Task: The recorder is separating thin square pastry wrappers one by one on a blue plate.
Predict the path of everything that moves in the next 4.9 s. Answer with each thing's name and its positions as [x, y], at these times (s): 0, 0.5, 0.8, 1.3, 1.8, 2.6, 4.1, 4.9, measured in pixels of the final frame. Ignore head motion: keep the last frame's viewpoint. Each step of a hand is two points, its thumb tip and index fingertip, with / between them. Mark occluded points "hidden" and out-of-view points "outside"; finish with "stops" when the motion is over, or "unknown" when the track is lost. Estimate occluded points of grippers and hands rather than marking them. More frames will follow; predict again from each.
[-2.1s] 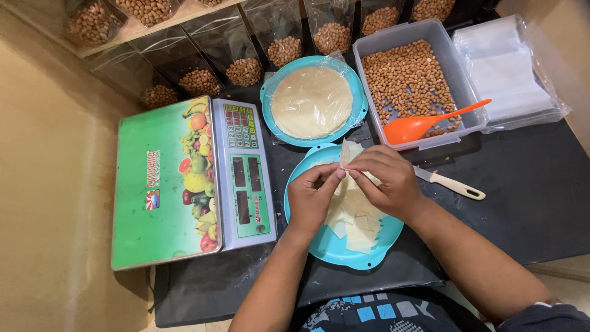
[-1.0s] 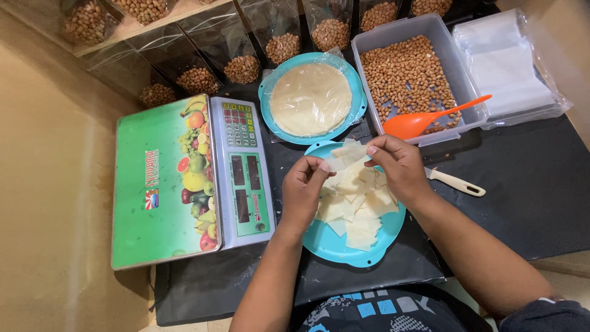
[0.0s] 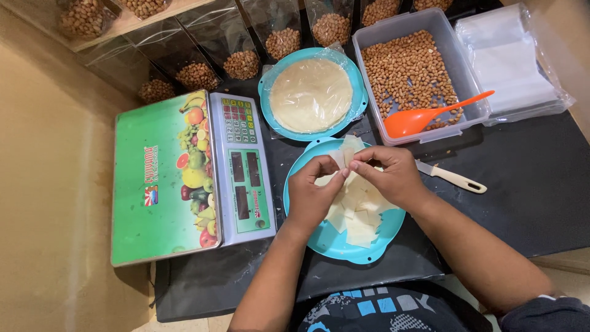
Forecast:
pile of cut pastry wrappers: [355, 207] [355, 207] [355, 207] [355, 207] [355, 207] [364, 192] [346, 203] [346, 203]
thin pastry wrapper piece: [348, 159] [349, 163] [348, 164] [351, 159] [372, 137] [403, 112] [345, 148] [343, 154]
translucent pastry wrapper sheet: [338, 160] [338, 163] [341, 166] [343, 168] [319, 173] hidden hidden hidden
left hand: [347, 173]/[338, 167] [341, 171]/[338, 159] [352, 177]/[342, 156] [339, 175]/[336, 154] [298, 166]/[304, 156] [352, 210]/[358, 175] [343, 155]/[337, 156] [335, 160]/[337, 157]
right hand: [354, 167]/[354, 163] [354, 165]/[354, 164] [358, 161]/[355, 163] [358, 160]/[360, 163] [382, 137]/[382, 141] [416, 112]/[415, 115] [355, 161]/[358, 153] [349, 169]/[352, 158]

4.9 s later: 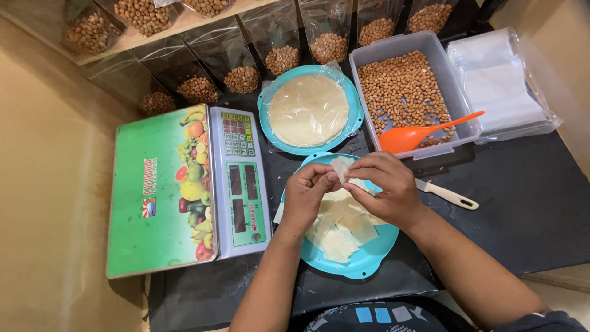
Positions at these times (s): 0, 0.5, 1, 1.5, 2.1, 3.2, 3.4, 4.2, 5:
pile of cut pastry wrappers: [339, 223] [339, 223] [339, 223] [339, 223] [339, 223] [347, 213] [349, 214] [349, 220] [348, 219]
thin pastry wrapper piece: [341, 170] [346, 172] [351, 168] [354, 166] [343, 171] hidden hidden hidden hidden
translucent pastry wrapper sheet: hidden hidden [338, 171] [328, 167] [306, 172] hidden hidden hidden hidden
left hand: [333, 175]/[336, 172] [343, 178]/[341, 178] [336, 175]/[336, 177] [320, 168]/[324, 171] [293, 173]/[303, 178] [352, 221]/[332, 192] [351, 222]/[333, 193] [359, 203]/[334, 185] [355, 200]/[332, 185]
right hand: [348, 185]/[350, 174] [348, 183]/[356, 174] [359, 170]/[361, 168] [364, 165]/[365, 166] [360, 175]/[356, 171] [361, 196]/[359, 183] [361, 194]/[356, 183] [360, 190]/[349, 159] [362, 178]/[354, 165]

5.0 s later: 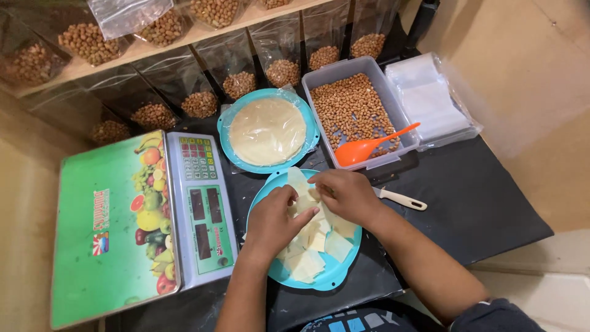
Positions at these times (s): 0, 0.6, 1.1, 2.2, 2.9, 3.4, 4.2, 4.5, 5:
left hand: [316, 213]/[293, 201] [314, 209]/[296, 195] [315, 207]/[299, 191] [303, 194]/[295, 193] [297, 193]/[298, 188] [310, 199]/[304, 187] [298, 196]/[294, 183] [299, 194]/[299, 181] [297, 194]/[299, 186]
right hand: [321, 192]/[313, 181] [315, 206]/[303, 182] [316, 204]/[306, 184] [314, 190]/[323, 167] [310, 199]/[306, 184] [316, 191]/[312, 181] [310, 197]/[310, 184] [311, 200]/[309, 182] [310, 203]/[309, 185]

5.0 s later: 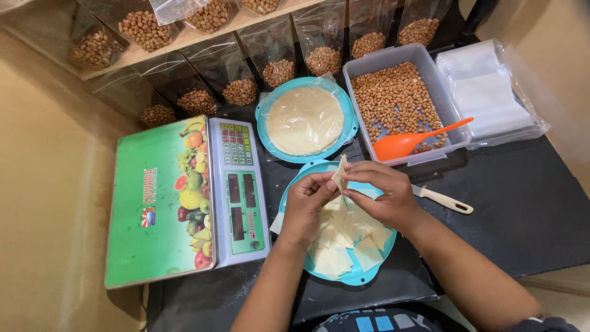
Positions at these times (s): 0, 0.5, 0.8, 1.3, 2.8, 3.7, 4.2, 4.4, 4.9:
small stack of pastry wrappers: [341, 173] [340, 174] [342, 173] [341, 171] [340, 166] [343, 169] [353, 169] [373, 151] [347, 169]
pointed pastry wrapper piece: hidden hidden hidden hidden hidden hidden [333, 171] [311, 160] hidden
left hand: [332, 184]/[335, 176] [330, 182]/[335, 177] [333, 184]/[337, 179] [340, 186]/[342, 182] [347, 188]/[345, 180] [338, 180]/[337, 180] [321, 173]/[323, 175] [299, 168]/[303, 171] [330, 186]/[331, 184]
right hand: [345, 193]/[346, 175] [347, 194]/[347, 176] [346, 195]/[347, 179] [345, 191]/[350, 178] [353, 181]/[355, 169] [356, 177]/[364, 164] [367, 166]/[377, 157] [389, 151]/[400, 144] [355, 182]/[353, 168]

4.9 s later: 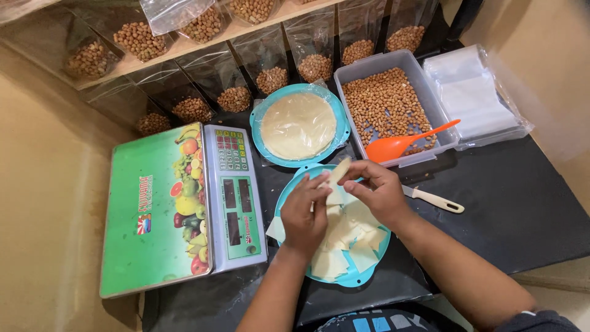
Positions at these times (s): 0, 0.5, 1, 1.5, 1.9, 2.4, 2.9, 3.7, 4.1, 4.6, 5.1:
small stack of pastry wrappers: [338, 172] [333, 181] [336, 178] [334, 178] [359, 162] [332, 177] [331, 179] [335, 186] [337, 187] [342, 172] [348, 165]
left hand: [322, 189]/[323, 187] [334, 189]/[325, 174] [330, 185]/[333, 181] [329, 186]/[332, 183] [310, 177]/[314, 178] [330, 186]/[328, 183] [323, 184]/[326, 180] [333, 188]/[333, 186] [335, 188]/[332, 186] [324, 183]/[329, 185] [315, 176]/[322, 180]
right hand: [347, 185]/[344, 171] [339, 193]/[337, 180] [346, 179]/[353, 169] [341, 186]/[340, 173] [364, 165]/[367, 155] [336, 189]/[340, 176] [337, 191]/[340, 176] [340, 190]/[340, 183] [342, 188]/[342, 183] [349, 177]/[347, 179] [359, 166]/[353, 171]

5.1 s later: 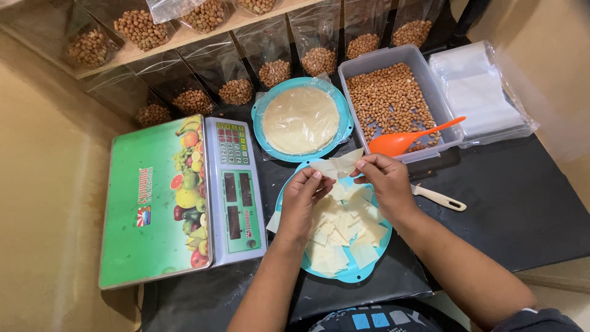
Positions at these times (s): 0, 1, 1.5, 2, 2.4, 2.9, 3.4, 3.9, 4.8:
small stack of pastry wrappers: [350, 161] [338, 175] [338, 176] [338, 179] [336, 176] [336, 176] [340, 185] [340, 191] [367, 160]
translucent pastry wrapper sheet: hidden hidden hidden hidden [328, 188] [327, 188] [334, 188] [333, 194] [310, 182]
left hand: [317, 172]/[324, 176] [335, 182]/[333, 167] [344, 186]/[336, 170] [334, 181]/[333, 174] [325, 177]/[329, 177] [325, 176]/[329, 176] [334, 182]/[333, 179] [335, 181]/[333, 174] [303, 171]/[302, 165]
right hand: [361, 163]/[355, 168] [338, 193]/[346, 175] [343, 182]/[346, 176] [343, 183]/[345, 179] [348, 177]/[348, 175] [347, 179]/[347, 176] [347, 176]/[343, 174] [344, 181]/[341, 176] [367, 159]/[366, 156]

